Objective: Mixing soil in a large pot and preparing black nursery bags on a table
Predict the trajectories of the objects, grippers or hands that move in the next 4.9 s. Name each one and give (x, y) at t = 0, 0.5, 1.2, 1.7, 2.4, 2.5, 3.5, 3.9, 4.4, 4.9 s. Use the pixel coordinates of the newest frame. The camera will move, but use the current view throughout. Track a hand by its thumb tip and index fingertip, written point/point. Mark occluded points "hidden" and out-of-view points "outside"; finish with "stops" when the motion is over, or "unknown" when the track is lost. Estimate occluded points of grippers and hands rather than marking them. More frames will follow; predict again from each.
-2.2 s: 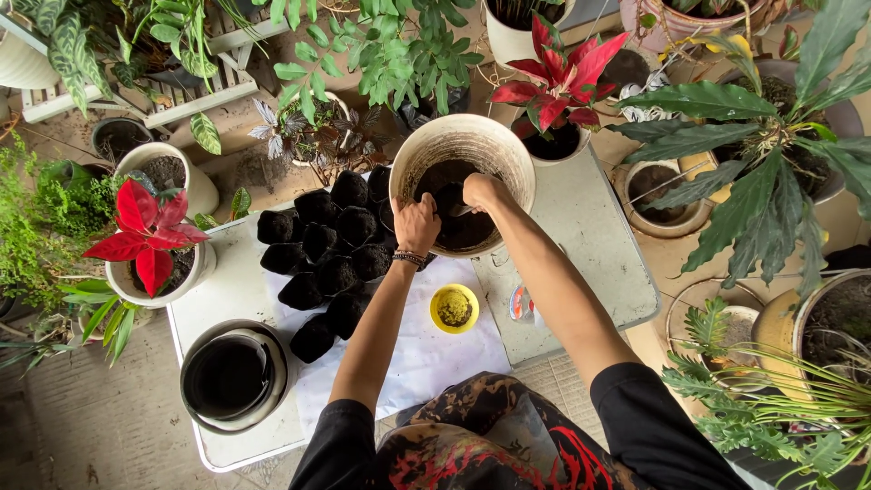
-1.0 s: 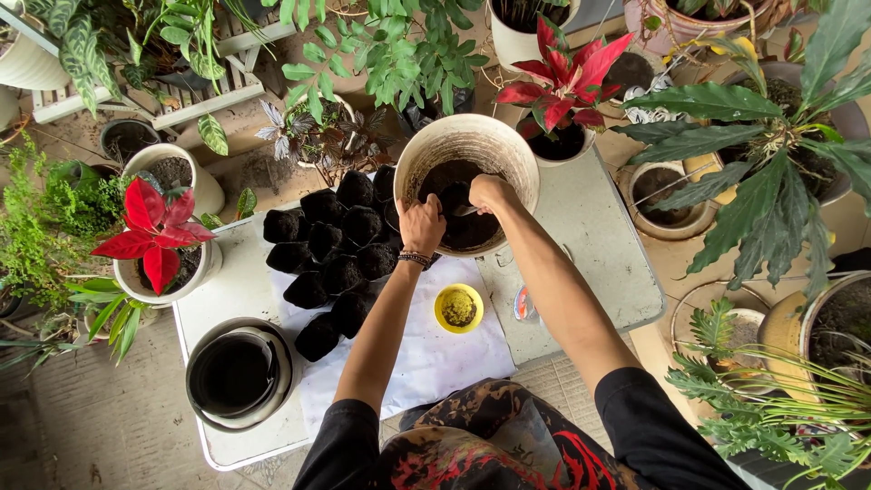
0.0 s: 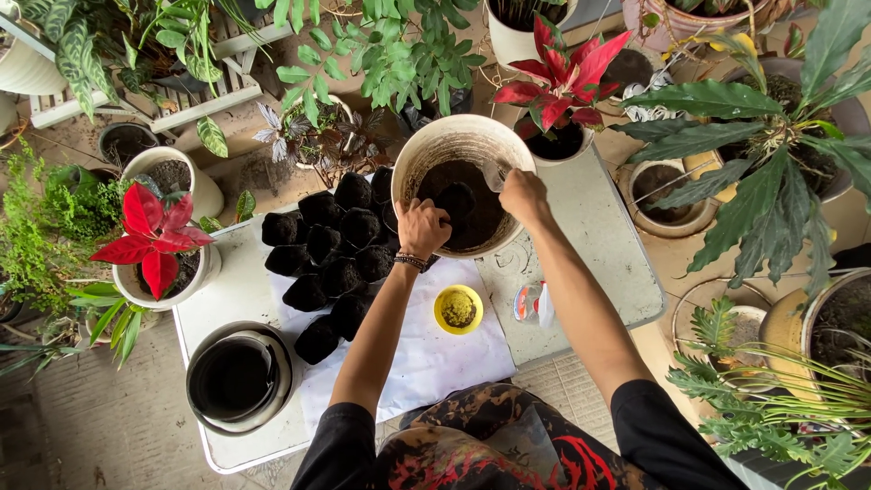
metal spoon: (495, 177) (495, 191) (496, 211) stops
small yellow bowl: (457, 309) (457, 309) (457, 309) (455, 312) (438, 270) (438, 267) (438, 265) (442, 269) (442, 281) (440, 285)
left hand: (442, 226)/(447, 223) (445, 230)/(448, 227) (428, 246)/(431, 237) (430, 337)/(438, 316) (449, 303)/(411, 288) (449, 302)/(410, 286) (448, 304)/(412, 285) (452, 309)/(416, 288) (453, 316)/(418, 294) (445, 322)/(414, 304)
right hand: (511, 200)/(512, 202) (496, 217)/(497, 216) (473, 320)/(466, 306) (477, 332)/(470, 329) (469, 298)/(458, 286) (476, 294)/(462, 278) (475, 285)/(462, 284) (482, 287)/(465, 289) (467, 317)/(466, 305) (459, 320)/(459, 312)

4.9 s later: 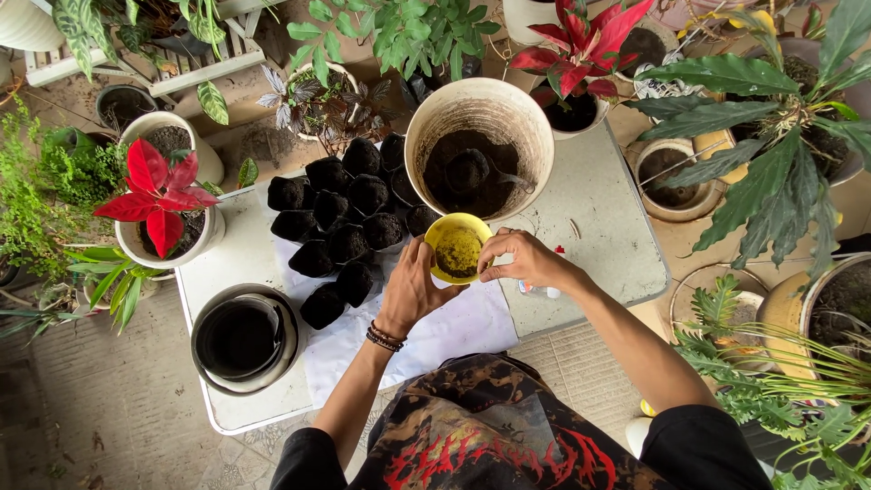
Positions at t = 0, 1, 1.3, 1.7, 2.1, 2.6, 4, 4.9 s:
small yellow bowl: (459, 248) (447, 286) stops
spray bottle with white and red nozzle: (538, 284) (538, 284) (538, 284) (538, 284) (538, 284) (538, 284) (538, 284) (525, 247)
left hand: (463, 285)/(432, 265) (452, 316)/(431, 290) (451, 314)/(431, 288) (441, 316)/(430, 284) (430, 317)/(422, 274) (428, 321)/(419, 277) (455, 233)/(456, 227) (440, 193)/(446, 181)
right hand: (479, 281)/(478, 274) (466, 174)/(465, 176) (462, 178)/(463, 175) (474, 171)/(471, 167) (476, 178)/(466, 169) (474, 173)/(462, 179) (573, 295)/(597, 256) (500, 222)/(495, 208)

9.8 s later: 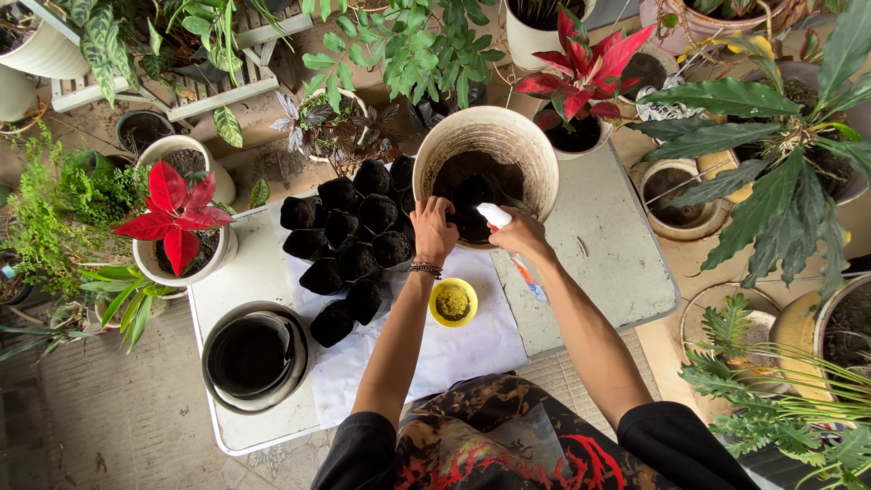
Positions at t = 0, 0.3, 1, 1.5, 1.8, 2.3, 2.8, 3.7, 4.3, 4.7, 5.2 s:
spray bottle with white and red nozzle: (520, 261) (520, 260) (520, 261) (520, 261) (519, 261) (522, 263) (521, 261) (539, 285) stops
left hand: (450, 227)/(450, 214) (449, 227)/(450, 214) (449, 227)/(451, 214) (450, 226)/(453, 213) (450, 227)/(452, 214) (451, 229)/(452, 215) (450, 228)/(450, 214) (446, 214)/(455, 201) (455, 192)/(459, 191) (460, 187)/(449, 182) (449, 190)/(446, 191)
right hand: (495, 244)/(492, 232) (499, 246)/(494, 235) (498, 240)/(496, 224) (500, 237)/(499, 223) (500, 243)/(499, 229) (501, 249)/(498, 236) (500, 244)/(497, 233) (522, 276)/(541, 261) (561, 321)/(573, 261) (499, 189)/(507, 197) (490, 190)/(499, 200)

